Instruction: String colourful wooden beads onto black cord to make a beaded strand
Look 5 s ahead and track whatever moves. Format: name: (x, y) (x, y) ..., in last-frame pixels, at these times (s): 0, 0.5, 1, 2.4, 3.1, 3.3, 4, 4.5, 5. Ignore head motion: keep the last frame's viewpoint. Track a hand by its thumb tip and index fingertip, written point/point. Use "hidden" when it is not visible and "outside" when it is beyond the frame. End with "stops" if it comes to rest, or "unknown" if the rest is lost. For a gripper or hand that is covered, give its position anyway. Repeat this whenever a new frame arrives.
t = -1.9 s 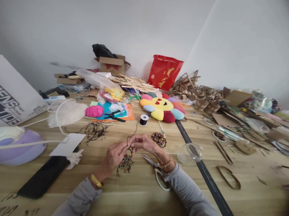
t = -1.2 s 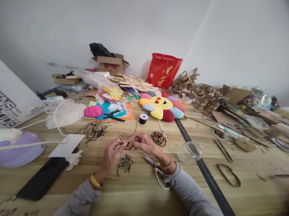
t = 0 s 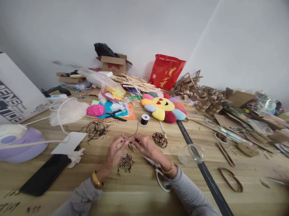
beaded bracelet on black cord: (130, 146) (129, 146) (130, 145) (129, 146) (128, 150) (127, 150) (128, 150) (131, 154) (129, 153)
left hand: (129, 142)/(128, 145) (129, 142)/(127, 147) (129, 140)/(127, 146) (134, 153)/(134, 145) (132, 150)/(132, 151) (132, 149)/(131, 151) (131, 151)/(128, 152) (134, 159)/(133, 153) (133, 153)/(133, 152)

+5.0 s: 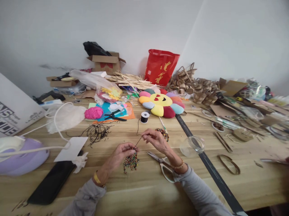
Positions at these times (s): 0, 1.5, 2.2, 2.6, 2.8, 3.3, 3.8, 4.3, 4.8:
white-handled scissors: (163, 164) (162, 166) (147, 163) (143, 160) (143, 160) (143, 160) (145, 160) (146, 159) (147, 159)
black cord: (138, 134) (134, 140) stops
left hand: (137, 152)/(136, 150) (132, 152)/(132, 149) (130, 150)/(129, 147) (132, 152)/(131, 150) (132, 153)/(131, 151) (132, 153)/(131, 150) (132, 153)/(131, 150) (133, 154)/(131, 151) (132, 151)/(132, 149)
right hand: (143, 137)/(141, 138) (164, 167)/(158, 159) (143, 170)/(141, 155) (142, 169)/(138, 153) (142, 169)/(138, 152) (142, 168)/(136, 152) (146, 167)/(140, 153) (148, 164)/(139, 154) (145, 166)/(142, 154)

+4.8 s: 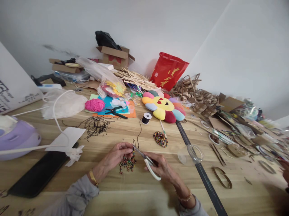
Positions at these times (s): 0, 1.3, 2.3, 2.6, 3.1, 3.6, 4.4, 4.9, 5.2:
beaded bracelet on black cord: (130, 154) (130, 150) (130, 150) (130, 150) (129, 148) (129, 149) (130, 147) (137, 147) (157, 139)
white-handled scissors: (148, 161) (144, 160) (144, 161) (144, 161) (153, 163) (155, 166) (159, 169) stops
left hand: (134, 151)/(133, 149) (132, 149)/(131, 146) (135, 150)/(132, 148) (135, 150)/(132, 148) (131, 145)/(129, 142) (131, 148)/(129, 145) (130, 144)/(129, 140) (131, 146)/(130, 148) (131, 147)/(130, 150)
right hand: (144, 168)/(141, 155) (144, 164)/(139, 152) (144, 165)/(137, 153) (144, 166)/(138, 154) (156, 167)/(151, 158) (158, 170)/(153, 163) (130, 147)/(132, 150) (139, 140)/(139, 144) (155, 135)/(155, 137)

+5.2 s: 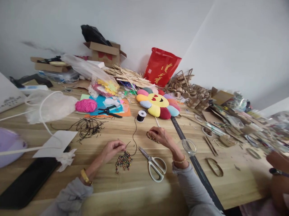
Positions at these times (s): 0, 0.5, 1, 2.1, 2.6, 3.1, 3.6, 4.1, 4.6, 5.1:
black cord: (133, 138) (133, 138) (131, 139) (136, 139) (134, 137) (129, 149) (120, 160) (124, 161) (128, 161) (123, 152)
spool of black cord: (141, 116) (141, 116) (141, 116) (141, 116) (141, 116) (139, 116) (137, 119) (135, 116) stops
pile of loose colourful wooden beads: (124, 161) (124, 161) (124, 161) (124, 161) (124, 161) (124, 161) (124, 161) (124, 161) (124, 161) (120, 166)
left hand: (126, 147)/(125, 149) (126, 147)/(124, 150) (126, 146)/(125, 150) (128, 149)/(125, 157) (119, 145)/(119, 154) (101, 159)/(103, 172) (68, 202)/outside unknown
right hand: (150, 132)/(149, 135) (144, 139)/(142, 140) (132, 154)/(132, 156) (135, 152)/(131, 149) (141, 137)/(136, 129) (144, 127)/(140, 122) (136, 132)/(133, 126) (142, 129)/(140, 128) (128, 158)/(124, 151) (111, 178)/(117, 159)

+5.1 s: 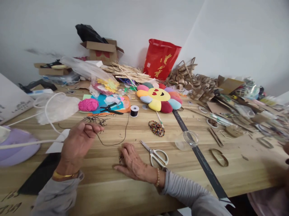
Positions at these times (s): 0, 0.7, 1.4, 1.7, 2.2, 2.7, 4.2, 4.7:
black cord: (117, 143) (118, 143) (116, 143) (116, 141) (117, 145) (123, 140) (117, 143) (117, 143)
pile of loose colourful wooden beads: (123, 159) (126, 156) (130, 153) (130, 153) (130, 153) (130, 153) (132, 154) (130, 152)
left hand: (86, 124)/(92, 129) (102, 123)/(104, 129) (103, 127)/(105, 131) (101, 135)/(104, 139) (111, 155)/(107, 157) (123, 142)/(127, 143) (129, 157)/(132, 141) (126, 152)/(131, 140)
right hand: (114, 169)/(119, 152) (123, 152)/(123, 155) (139, 142)/(136, 141) (137, 147)/(135, 148) (136, 139)/(136, 141) (131, 132)/(131, 133) (127, 162)/(134, 139) (124, 161)/(133, 136)

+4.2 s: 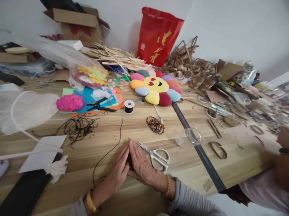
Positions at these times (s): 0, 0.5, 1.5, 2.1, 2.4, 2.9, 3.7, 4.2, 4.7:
black cord: (111, 150) (111, 150) (109, 154) (112, 152) (114, 150) (119, 141) (119, 141) (116, 145) (116, 144)
left hand: (126, 162)/(129, 146) (122, 158)/(128, 143) (105, 177)/(112, 174) (112, 170)/(118, 168) (110, 163)/(110, 166) (123, 159)/(121, 166) (118, 155)/(116, 159) stops
right hand: (125, 169)/(131, 144) (121, 168)/(130, 141) (120, 182)/(121, 182) (122, 172)/(124, 173) (120, 179)/(120, 172) (131, 161)/(128, 153) (160, 140)/(154, 133) (126, 161)/(120, 155) (122, 157)/(120, 158)

